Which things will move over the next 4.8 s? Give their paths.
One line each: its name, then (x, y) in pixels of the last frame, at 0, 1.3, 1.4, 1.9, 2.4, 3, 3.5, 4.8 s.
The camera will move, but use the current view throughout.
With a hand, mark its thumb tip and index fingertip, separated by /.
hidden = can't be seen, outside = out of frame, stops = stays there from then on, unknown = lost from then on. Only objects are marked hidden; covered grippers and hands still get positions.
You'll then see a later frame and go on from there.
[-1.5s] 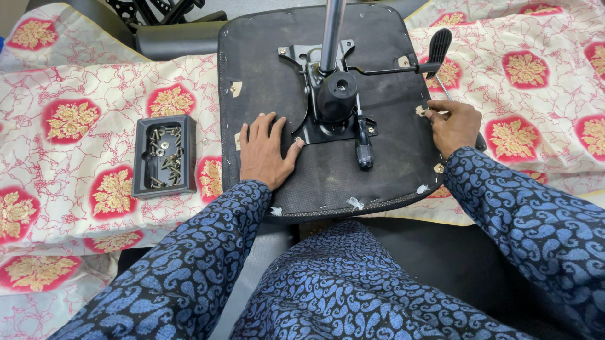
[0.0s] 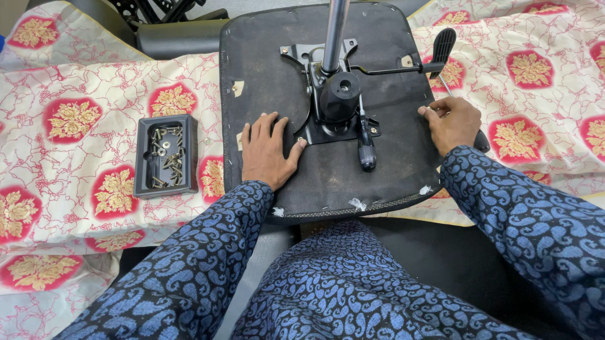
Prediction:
black-handled screwdriver: (365, 141) (438, 96) (430, 94) (461, 84) (488, 68) (483, 70) (473, 71) (471, 69)
right hand: (423, 110)/(432, 110) (447, 78)/(487, 44) (427, 80)/(458, 47) (455, 75)/(510, 36) (487, 63)/(538, 27) (481, 62)/(529, 30) (488, 55)/(516, 19) (495, 32)/(504, 15)

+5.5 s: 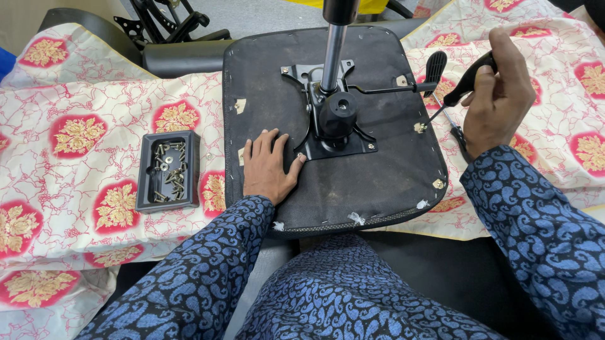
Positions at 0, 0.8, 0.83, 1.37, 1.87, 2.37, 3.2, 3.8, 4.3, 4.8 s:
right hand: (486, 68)/(492, 34) (474, 65)/(483, 50) (473, 65)/(481, 52) (473, 64)/(481, 49) (469, 63)/(480, 51) (474, 67)/(479, 51) (485, 68)/(492, 36) (485, 68)/(485, 42) (478, 63)/(480, 40) (472, 62)/(478, 48)

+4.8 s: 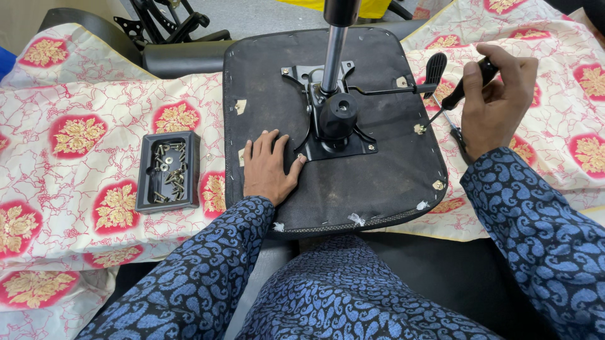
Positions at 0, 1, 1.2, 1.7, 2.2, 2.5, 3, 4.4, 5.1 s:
left hand: (303, 159)/(284, 137) (302, 159)/(283, 136) (302, 159)/(283, 136) (302, 159)/(283, 136) (302, 159)/(283, 136) (302, 159)/(283, 136) (302, 159)/(283, 136) (368, 165)/(358, 154) (414, 186)/(406, 165)
right hand: (473, 63)/(479, 49) (475, 68)/(487, 46) (476, 69)/(484, 47) (479, 62)/(483, 52) (479, 65)/(488, 50) (491, 73)/(496, 45) (482, 67)/(487, 46) (489, 74)/(500, 43) (476, 77)/(486, 51)

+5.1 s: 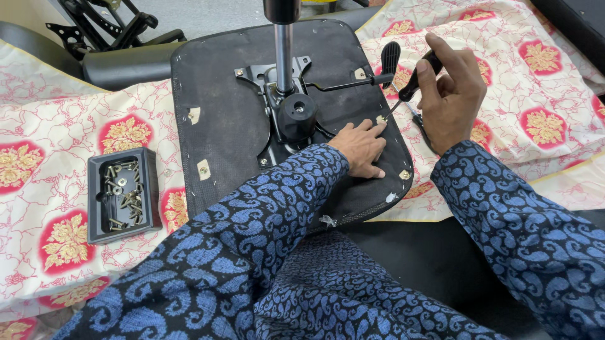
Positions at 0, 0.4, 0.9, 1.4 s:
left hand: (380, 178)/(370, 158) (379, 179)/(371, 156) (335, 173)/(331, 155) (256, 168)/(234, 139)

